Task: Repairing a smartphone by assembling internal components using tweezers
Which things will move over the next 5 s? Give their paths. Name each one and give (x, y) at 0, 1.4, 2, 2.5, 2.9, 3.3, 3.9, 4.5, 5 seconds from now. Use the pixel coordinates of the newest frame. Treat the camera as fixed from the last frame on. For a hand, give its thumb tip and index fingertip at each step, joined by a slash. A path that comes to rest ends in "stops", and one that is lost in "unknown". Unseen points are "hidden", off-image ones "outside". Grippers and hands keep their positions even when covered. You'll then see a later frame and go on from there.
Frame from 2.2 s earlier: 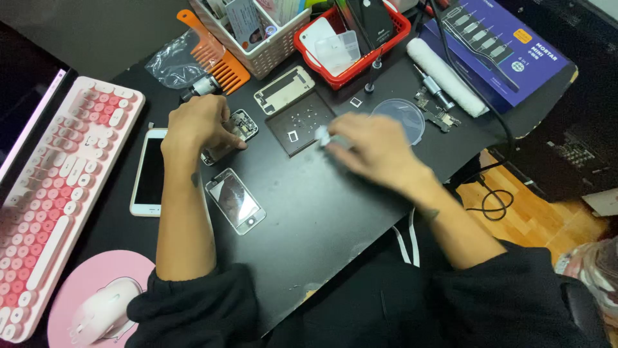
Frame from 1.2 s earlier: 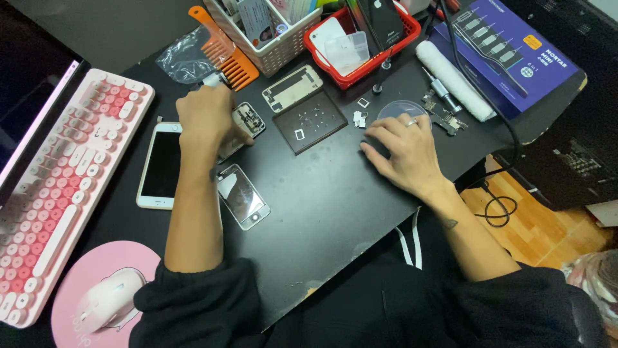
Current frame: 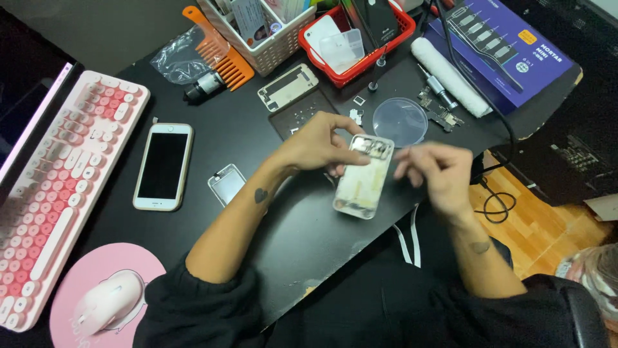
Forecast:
stripped silver phone chassis: (363, 176) (311, 175) (273, 176) (257, 170) (241, 147) stops
black iPhone body: (378, 19) hidden (415, 102) (373, 145) (361, 163) (368, 169) (370, 159) stops
black iPhone back cover: (378, 19) hidden (415, 102) (373, 145) (361, 163) (368, 169) (370, 159) stops
left hand: (369, 164)/(365, 146) (316, 177)/(320, 158) (286, 162)/(290, 154) (274, 166)/(275, 162) (282, 155)/(288, 145) (362, 185)/(362, 162) (368, 168)/(363, 158) (364, 171)/(363, 160) (381, 191)/(389, 138)
right hand: (410, 146)/(396, 157) outside (412, 107)/(433, 89) (369, 165)/(390, 128) (359, 179)/(369, 145) (361, 188)/(369, 144) (384, 162)/(386, 157) (381, 169)/(387, 167) (392, 163)/(392, 159)

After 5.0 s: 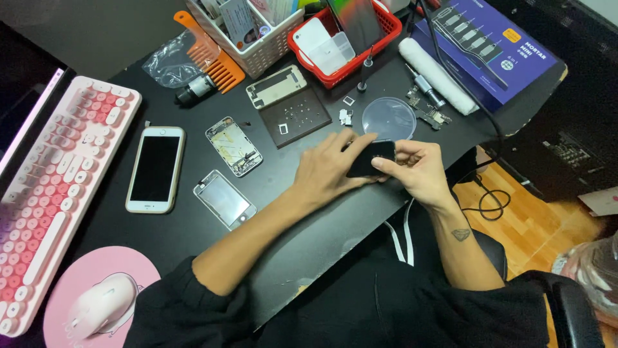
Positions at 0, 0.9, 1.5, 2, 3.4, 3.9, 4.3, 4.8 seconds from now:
black iPhone body: (363, 159) (359, 160) (359, 171) (357, 164) (341, 183) (345, 175) (338, 180) (349, 178)
black iPhone back cover: (363, 159) (359, 160) (359, 171) (357, 163) (348, 153) (350, 184) (369, 203) (358, 286)
left hand: (372, 188)/(378, 135) (373, 178)/(375, 136) (370, 186)/(380, 149) (371, 184)/(376, 143) (339, 111)/(374, 145) (359, 142)/(360, 175) (364, 146)/(361, 153) (372, 160)/(354, 176)
right hand: (383, 161)/(384, 156) (392, 164)/(389, 137) (390, 184)/(383, 146) (391, 168)/(383, 141) (370, 191)/(372, 161) (376, 200)/(376, 153) (411, 147)/(417, 132) (394, 226)/(398, 231)

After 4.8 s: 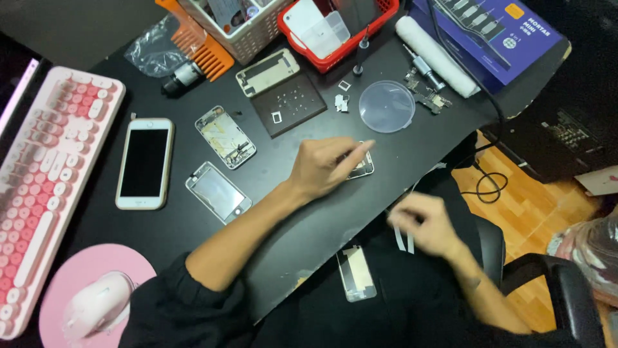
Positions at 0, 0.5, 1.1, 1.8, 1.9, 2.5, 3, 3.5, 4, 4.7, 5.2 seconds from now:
black iPhone back cover: (356, 274) (348, 276) (412, 75) (378, 50) (379, 50) (380, 56) (375, 51) stops
small precision screwdriver: (359, 60) (359, 60) (359, 60) (359, 60) (359, 60) (359, 60) (359, 60) (308, 80) (348, 61) stops
left hand: (368, 146)/(351, 163) (371, 166)/(343, 133) (345, 191)/(332, 144) (344, 192)/(333, 145) (343, 192)/(333, 145) (345, 192)/(334, 144) (345, 193)/(334, 145) (344, 192)/(334, 144) (343, 192)/(334, 145) (342, 197)/(342, 153) (341, 192)/(351, 153)
right hand: (392, 212)/(395, 217) (376, 274)/(329, 273) (430, 87)/(417, 73) (396, 50)/(390, 45) (397, 49)/(393, 46) (392, 65)/(397, 60) (379, 69)/(377, 58) (331, 86)/(328, 80) (337, 78)/(343, 74) (340, 79)/(348, 55) (370, 133)/(364, 129)

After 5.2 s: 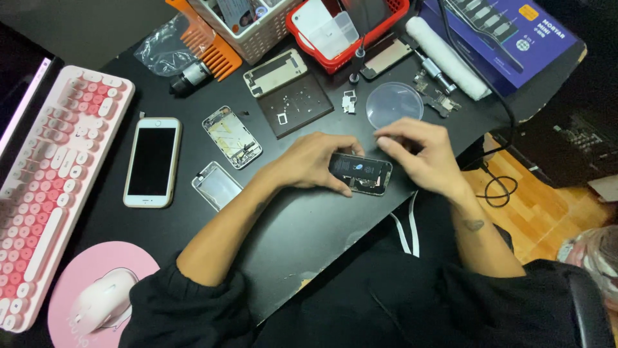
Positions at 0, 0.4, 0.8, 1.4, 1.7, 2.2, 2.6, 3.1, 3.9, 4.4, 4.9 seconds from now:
black iPhone body: (359, 173) (364, 147) (366, 138) (365, 143) (365, 144) (365, 146) (364, 143) (361, 146) (360, 172) (361, 159) (358, 158)
left hand: (348, 197)/(359, 157) (370, 140)/(365, 117) (353, 132)/(366, 128) (349, 139)/(362, 133) (348, 141)/(357, 138) (349, 141)/(352, 142) (354, 141)/(354, 145) (367, 156)/(351, 106) (382, 175)/(386, 146) (371, 153)/(374, 131) (374, 151)/(372, 133)
right hand: (378, 138)/(373, 133) (380, 171)/(380, 140) (391, 166)/(385, 138) (388, 173)/(381, 144) (390, 173)/(381, 145) (389, 177)/(380, 147) (377, 169)/(387, 146) (373, 176)/(386, 153) (396, 150)/(395, 142) (482, 32)/(496, 20) (476, 69)/(474, 65)

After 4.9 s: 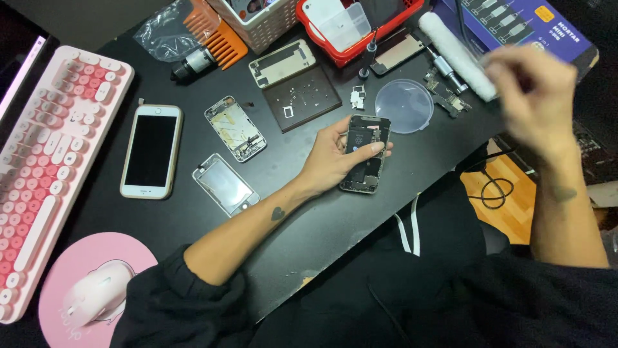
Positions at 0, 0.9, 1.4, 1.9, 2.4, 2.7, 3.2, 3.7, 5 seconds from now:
metal tweezers: hidden (431, 147) (432, 151) (432, 154) (431, 155) (430, 158) (432, 160) (429, 163) (422, 162)
left hand: (381, 148)/(379, 130) (382, 150)/(379, 138) (381, 153)/(382, 140) (381, 157)/(381, 145) (383, 157)/(384, 143) (382, 160)/(386, 145) (383, 162)/(386, 128) (384, 165)/(389, 132) (381, 156)/(384, 122)
right hand: (489, 69)/(487, 64) (445, 151)/(442, 140) (445, 155)/(441, 144) (447, 157)/(441, 147) (445, 160)/(441, 151) (440, 161)/(436, 154) (443, 163)/(440, 156) (439, 167)/(435, 158) (431, 167)/(429, 159)

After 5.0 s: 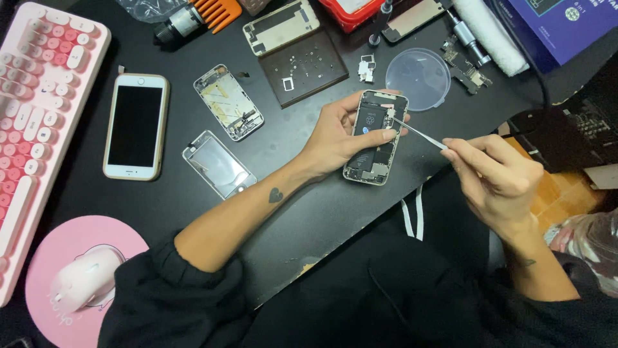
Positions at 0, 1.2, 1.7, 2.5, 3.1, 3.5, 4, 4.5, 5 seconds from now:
black iPhone body: (376, 137) (380, 138) (381, 139) (381, 140) (382, 140) (382, 142) (382, 141) (370, 156) (355, 162)
metal tweezers: (437, 144) (437, 152) (438, 151) (438, 150) (441, 155) (442, 160) (448, 163) (450, 171) (443, 169)
left hand: (395, 137)/(399, 97) (398, 139)/(400, 95) (400, 140)/(402, 99) (400, 140)/(403, 102) (400, 142)/(403, 102) (403, 142)/(398, 96) (397, 140)/(394, 89) (387, 156)/(406, 118) (375, 183)/(399, 136)
right hand: (447, 150)/(446, 141) (443, 152)/(445, 149) (442, 151)/(444, 152) (443, 151)/(446, 151) (442, 155)/(448, 154) (443, 159)/(449, 157) (455, 166)/(459, 163) (452, 172)/(452, 164) (448, 172)/(448, 165)

